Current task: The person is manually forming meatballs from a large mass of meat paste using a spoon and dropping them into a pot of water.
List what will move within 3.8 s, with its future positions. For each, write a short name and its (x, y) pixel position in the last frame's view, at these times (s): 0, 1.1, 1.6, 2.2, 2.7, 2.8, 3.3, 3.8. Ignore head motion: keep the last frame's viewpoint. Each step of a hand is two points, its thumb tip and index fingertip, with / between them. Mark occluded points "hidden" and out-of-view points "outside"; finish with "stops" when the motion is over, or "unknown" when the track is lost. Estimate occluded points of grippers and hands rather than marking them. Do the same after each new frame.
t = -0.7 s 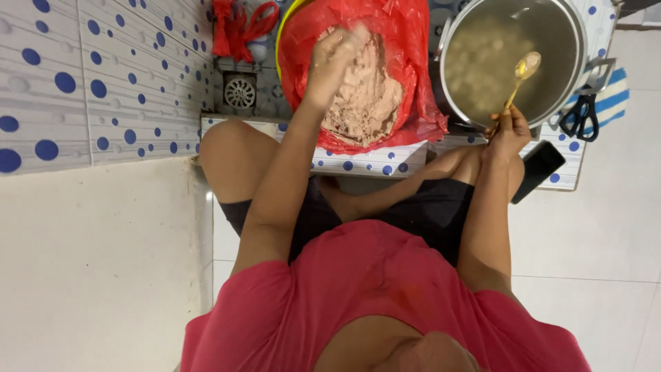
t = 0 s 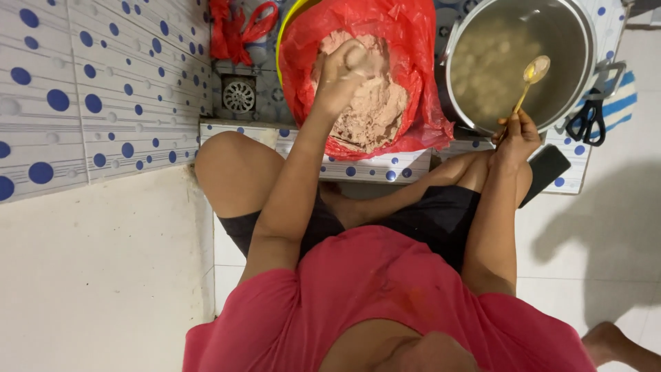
gold metal spoon: (527, 88) (529, 87) (529, 86) (448, 71) (391, 74) (388, 75) (389, 97) (483, 91)
pink meat paste ball: (355, 57) (359, 67) (355, 68) (364, 74) (360, 76) (360, 76) (373, 87) (471, 68)
left hand: (376, 65)/(372, 57) (389, 75)/(382, 62) (383, 83)/(370, 72) (394, 91)/(387, 70) (392, 88)/(391, 75) (393, 87)/(388, 76) (378, 97)/(376, 89) (386, 88)/(372, 92)
right hand: (516, 112)/(515, 105) (517, 114)/(514, 107) (517, 112)/(516, 105) (468, 104)/(463, 92) (433, 117)/(417, 94) (425, 115)/(413, 93) (416, 123)/(405, 119) (499, 117)/(487, 112)

